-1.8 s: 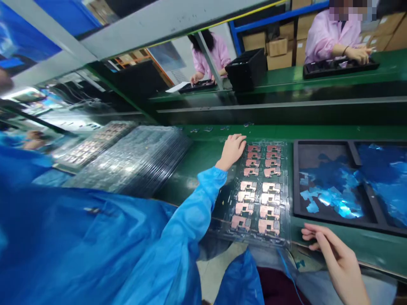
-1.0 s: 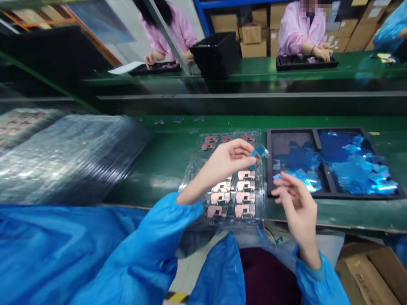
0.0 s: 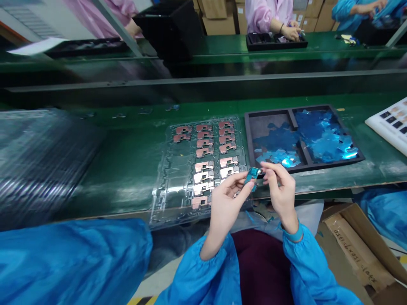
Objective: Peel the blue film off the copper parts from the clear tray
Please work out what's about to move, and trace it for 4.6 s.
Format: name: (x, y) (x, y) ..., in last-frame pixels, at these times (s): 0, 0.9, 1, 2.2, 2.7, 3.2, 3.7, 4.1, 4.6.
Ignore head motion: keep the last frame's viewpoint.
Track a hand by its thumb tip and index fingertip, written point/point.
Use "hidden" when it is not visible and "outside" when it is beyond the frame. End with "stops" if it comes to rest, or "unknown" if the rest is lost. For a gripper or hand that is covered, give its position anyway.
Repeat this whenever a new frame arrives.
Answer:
copper part: (254, 175) (255, 179) (253, 177) (252, 174) (231, 179) (179, 145) (180, 144) hidden hidden
copper part: (172, 108) (172, 108) (172, 108) (172, 108) (172, 108) (172, 108) (172, 108) (195, 103) hidden
left hand: (255, 184)/(251, 177) (253, 183)/(250, 179) (252, 181)/(251, 177) (250, 177)/(246, 169) (228, 171)/(231, 166) (180, 142)/(180, 139) (182, 154)/(190, 150) (198, 107)/(199, 103) unknown
right hand: (267, 171)/(260, 171) (260, 190)/(255, 187) (262, 192)/(256, 190) (250, 182)/(251, 176) (258, 184)/(250, 170) (267, 184)/(259, 178) (269, 182)/(263, 179) (274, 185)/(268, 181) (272, 178)/(267, 169)

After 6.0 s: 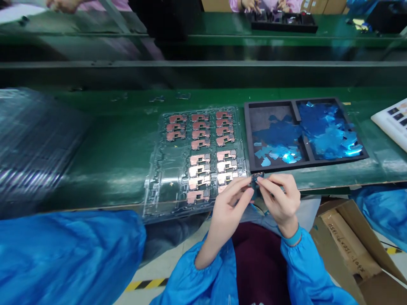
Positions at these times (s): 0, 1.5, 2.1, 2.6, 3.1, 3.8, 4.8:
copper part: (257, 180) (239, 174) (244, 178) (158, 156) (169, 142) hidden (171, 146)
copper part: (184, 96) (184, 96) (184, 96) (184, 96) (184, 96) (184, 96) (233, 163)
left hand: (253, 190)/(255, 180) (244, 175)/(234, 167) (248, 174)/(236, 176) (173, 152)/(176, 137) (175, 139)/(182, 142) (207, 103)/(209, 97) (240, 162)/(240, 158)
right hand: (262, 184)/(253, 179) (247, 181)/(252, 176) (247, 181)/(254, 182) (268, 179)/(257, 182) (271, 180)/(263, 183) (275, 182)/(267, 184) (256, 168)/(255, 149)

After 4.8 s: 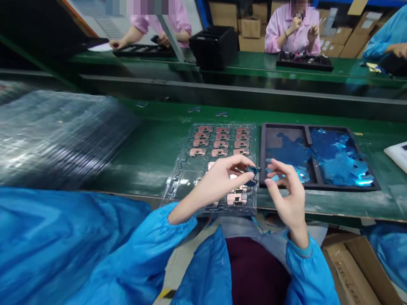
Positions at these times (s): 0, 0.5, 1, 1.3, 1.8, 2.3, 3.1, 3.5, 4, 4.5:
copper part: (253, 173) (268, 187) (265, 185) (261, 188) (265, 190) (255, 182) (253, 184) (255, 189) stops
blue film piece: hidden hidden hidden hidden (264, 198) (258, 191) (269, 168) hidden hidden hidden
left hand: (255, 174)/(255, 170) (264, 194)/(262, 191) (263, 195)/(261, 192) (262, 195)/(260, 185) (263, 195)/(258, 189) (253, 182)/(251, 177) (256, 182)/(251, 179) (255, 182)/(255, 183) (255, 181)/(247, 185) (257, 185)/(249, 190)
right hand: (268, 181)/(270, 165) (279, 181)/(272, 187) (282, 182)/(273, 177) (270, 189)/(265, 177) (268, 195)/(261, 191) (270, 206)/(260, 205) (271, 177)/(273, 166) (262, 181)/(259, 186) (251, 198)/(258, 196) (258, 195)/(257, 199)

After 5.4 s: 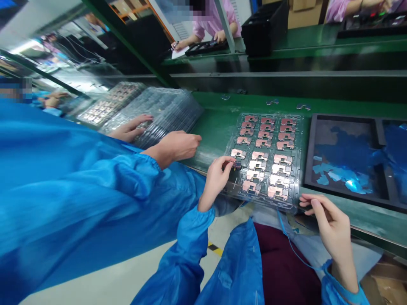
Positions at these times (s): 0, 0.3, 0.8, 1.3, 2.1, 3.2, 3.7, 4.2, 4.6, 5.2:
copper part: (303, 107) (303, 107) (303, 107) (324, 104) (396, 197) (361, 202) (348, 192) (322, 179) (320, 181) (234, 169)
blue film piece: hidden hidden hidden hidden hidden (325, 201) (323, 197) (382, 179) hidden hidden
left hand: (230, 163)/(234, 163) (234, 165)/(237, 163) (251, 160)/(252, 151) (316, 110)/(318, 106) (328, 194)/(330, 189) (323, 196)/(319, 183) (320, 185)/(317, 177) (306, 173)/(298, 160) (307, 175)/(297, 169) (231, 167)/(233, 162)
right hand: (312, 201)/(302, 200) (312, 202)/(304, 200) (318, 202)/(308, 201) (339, 211)/(324, 209) (352, 188)/(338, 191) (332, 198)/(330, 191) (335, 213)/(325, 207) (380, 183)/(378, 175) (309, 184)/(309, 181) (318, 195)/(308, 187)

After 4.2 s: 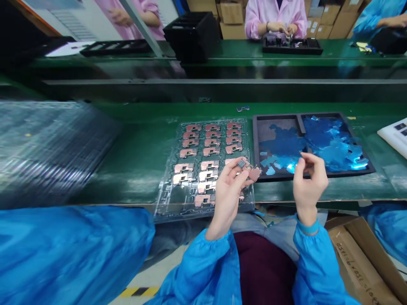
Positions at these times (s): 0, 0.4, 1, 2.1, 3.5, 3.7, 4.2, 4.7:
copper part: (250, 171) (252, 174) (175, 187) hidden (179, 190) stops
copper part: (243, 109) (243, 109) (243, 109) (243, 109) (278, 195) (273, 195) (253, 176) (237, 178)
blue film piece: hidden hidden hidden hidden (267, 198) (266, 201) (260, 186) (289, 167)
left hand: (248, 170)/(242, 159) (249, 171)/(243, 168) (171, 186)/(174, 180) (248, 109)/(251, 106) (265, 197)/(260, 188) (265, 195)/(260, 188) (253, 176)/(252, 178) (241, 173)/(232, 172)
right hand: (301, 161)/(299, 156) (254, 178)/(255, 176) (264, 185)/(256, 181) (283, 188)/(275, 185) (275, 187)/(269, 182) (274, 195)/(265, 190) (277, 204)/(270, 205) (282, 157)/(284, 149)

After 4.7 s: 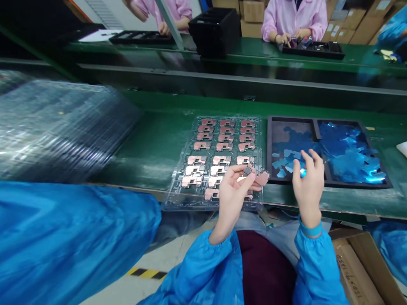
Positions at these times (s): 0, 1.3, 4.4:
copper part: (256, 176) (189, 193) hidden
left hand: (257, 172)/(247, 169) (189, 192)/(193, 192) (240, 174)/(244, 149)
right hand: (297, 161)/(299, 153) (276, 187)/(269, 184) (180, 190)/(156, 177)

